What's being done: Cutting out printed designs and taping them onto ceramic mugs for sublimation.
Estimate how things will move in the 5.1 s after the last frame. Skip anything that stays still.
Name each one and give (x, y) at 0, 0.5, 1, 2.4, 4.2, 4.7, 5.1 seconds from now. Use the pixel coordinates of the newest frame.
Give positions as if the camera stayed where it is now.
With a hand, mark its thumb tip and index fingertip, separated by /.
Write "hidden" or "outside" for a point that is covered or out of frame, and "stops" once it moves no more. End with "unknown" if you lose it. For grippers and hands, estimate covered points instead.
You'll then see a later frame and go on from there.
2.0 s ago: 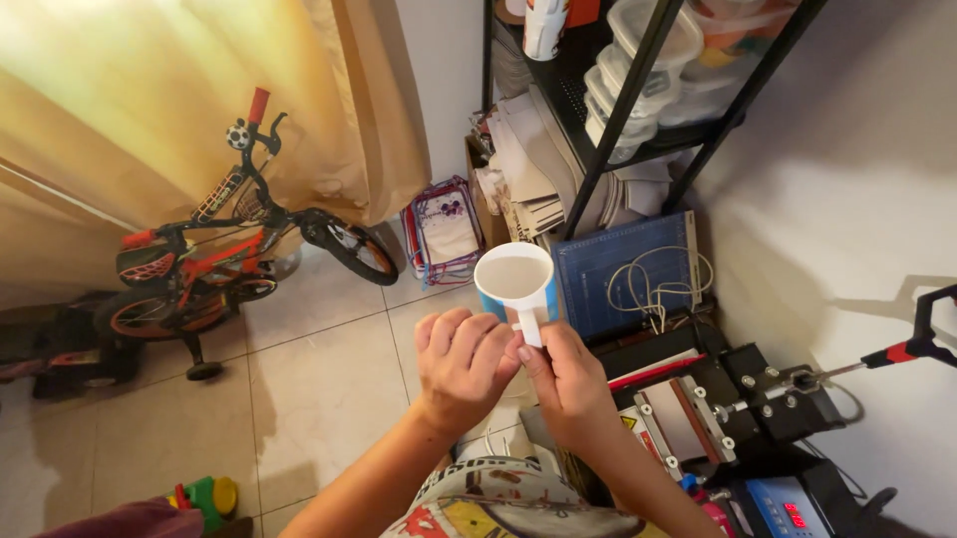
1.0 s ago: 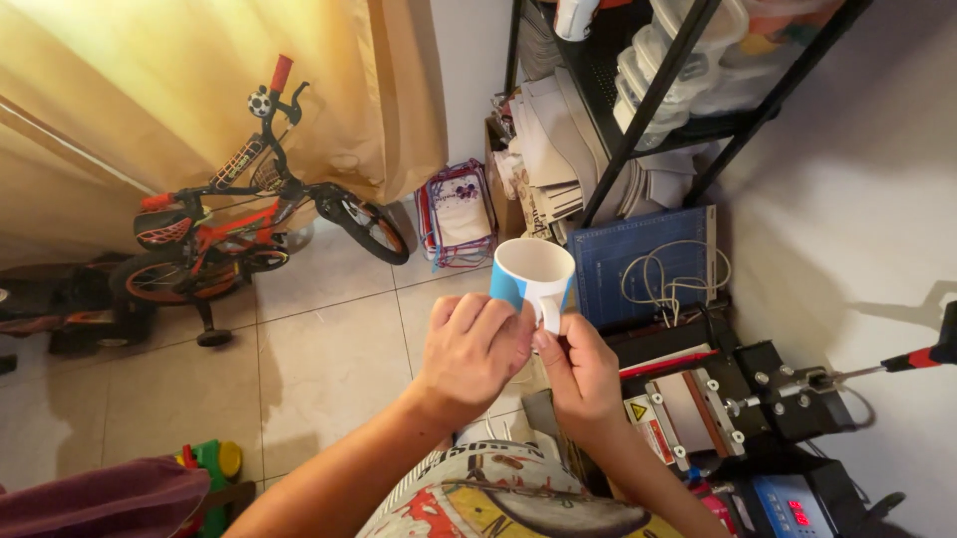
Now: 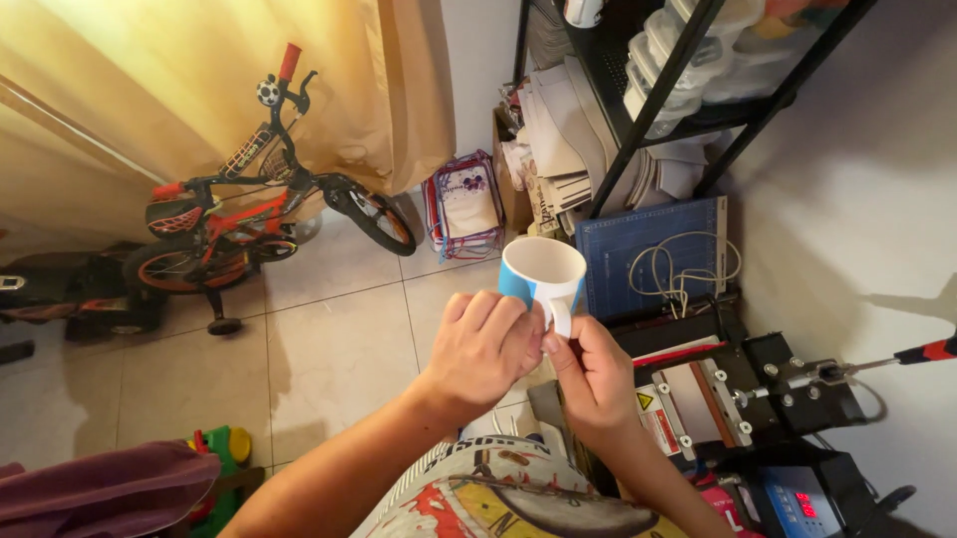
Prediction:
pink printed ceramic mug: (543, 279) (559, 291) (551, 291) (504, 240) outside stops
blue-backed transfer paper strip: (513, 284) (529, 289) (504, 288) (362, 201) hidden hidden hidden
left hand: (540, 325)/(532, 315) (518, 323)/(513, 329) (469, 313)/(469, 322) (238, 155)/(238, 161) unknown
right hand: (556, 341)/(556, 355) (578, 335)/(573, 347) (612, 318)/(594, 332) (454, 196)/(450, 215) outside outside outside

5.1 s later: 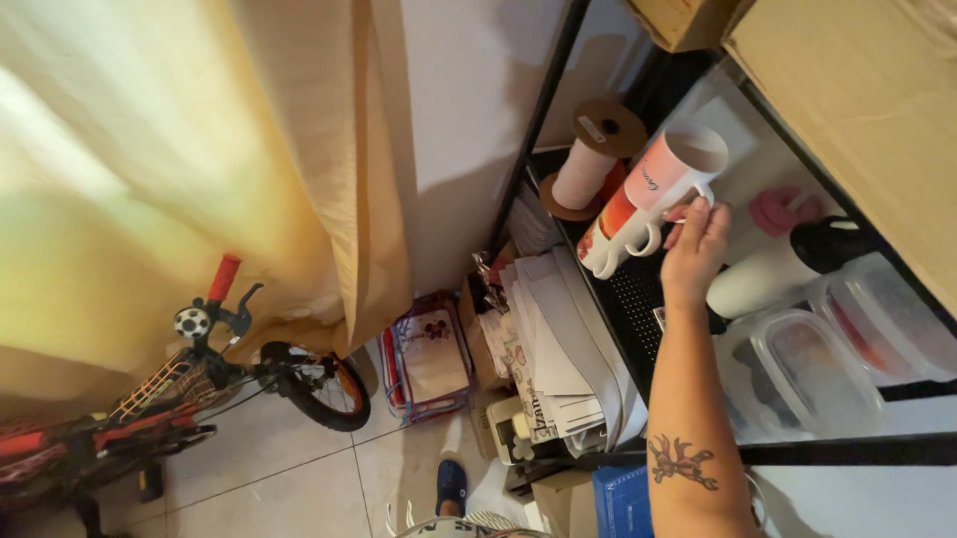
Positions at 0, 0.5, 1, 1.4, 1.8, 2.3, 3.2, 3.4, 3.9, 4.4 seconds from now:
blue-backed transfer paper strip: hidden (260, 495) outside outside outside outside hidden hidden hidden hidden
right hand: (706, 201)/(688, 215) (496, 306)/(486, 308) outside outside outside outside unknown

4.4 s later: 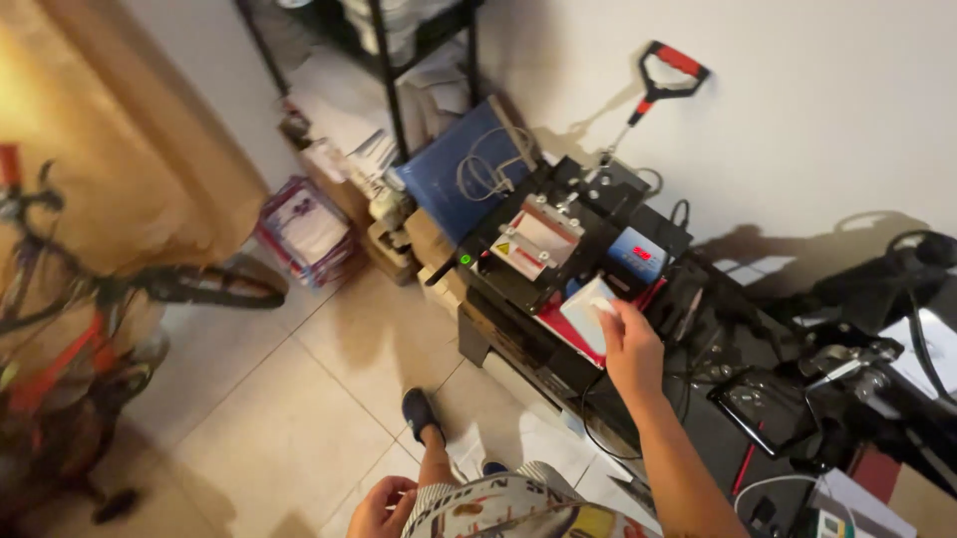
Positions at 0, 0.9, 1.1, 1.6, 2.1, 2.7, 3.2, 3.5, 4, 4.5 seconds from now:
white mug wrapped in paper: (592, 312) (539, 234) (534, 231) (538, 241) stops
mug press lever with red and black handle: (662, 82) (662, 82) (662, 82) (662, 82) (662, 82) (664, 94) (623, 146) (572, 201) stops
left hand: (414, 492)/(416, 492) (403, 343)/(405, 346) (407, 344)/(409, 346) (423, 328)/(427, 329) (476, 272)/(481, 260) (508, 281)/(478, 227) (513, 288)/(477, 230) (513, 286)/(475, 233) (452, 312)/(441, 300) (425, 372)/(415, 365)
right hand: (603, 319)/(609, 304) (555, 254)/(556, 248) (545, 248)/(547, 243) (566, 231)/(565, 227) (629, 164)/(647, 154) (706, 81)/(708, 100) (650, 145)/(653, 140) (597, 214)/(605, 197) (644, 288)/(667, 288) (652, 283)/(676, 283)

